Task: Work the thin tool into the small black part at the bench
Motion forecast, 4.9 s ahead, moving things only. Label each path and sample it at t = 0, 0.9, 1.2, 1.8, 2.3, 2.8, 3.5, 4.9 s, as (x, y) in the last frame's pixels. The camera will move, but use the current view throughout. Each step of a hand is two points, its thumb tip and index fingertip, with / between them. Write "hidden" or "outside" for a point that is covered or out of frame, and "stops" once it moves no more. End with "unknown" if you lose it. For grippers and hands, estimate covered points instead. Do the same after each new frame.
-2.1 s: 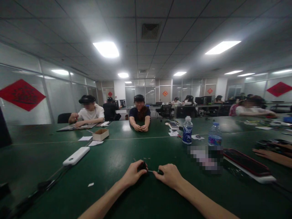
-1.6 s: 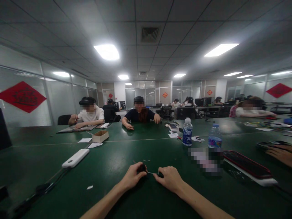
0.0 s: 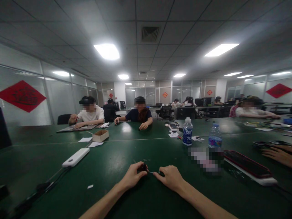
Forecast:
thin black-handled screwdriver: (158, 173) (159, 173) (159, 174) (159, 169) (160, 167) (158, 171) (158, 172) (155, 169)
left hand: (147, 173)/(149, 170) (147, 173)/(149, 171) (148, 173)/(149, 170) (146, 167)/(148, 162) (144, 167)/(150, 163) (145, 166)/(143, 157) (145, 167)/(145, 162) (143, 164)/(143, 161)
right hand: (155, 172)/(161, 176) (155, 172)/(162, 177) (155, 173)/(162, 177) (155, 168)/(161, 173) (155, 166)/(162, 173) (154, 170)/(160, 175) (154, 171)/(160, 176) (155, 172)/(154, 170)

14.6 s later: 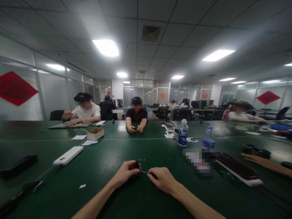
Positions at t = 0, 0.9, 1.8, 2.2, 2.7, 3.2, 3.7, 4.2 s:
right hand: (149, 174)/(149, 175) (150, 168)/(149, 171) (150, 173)/(151, 175) stops

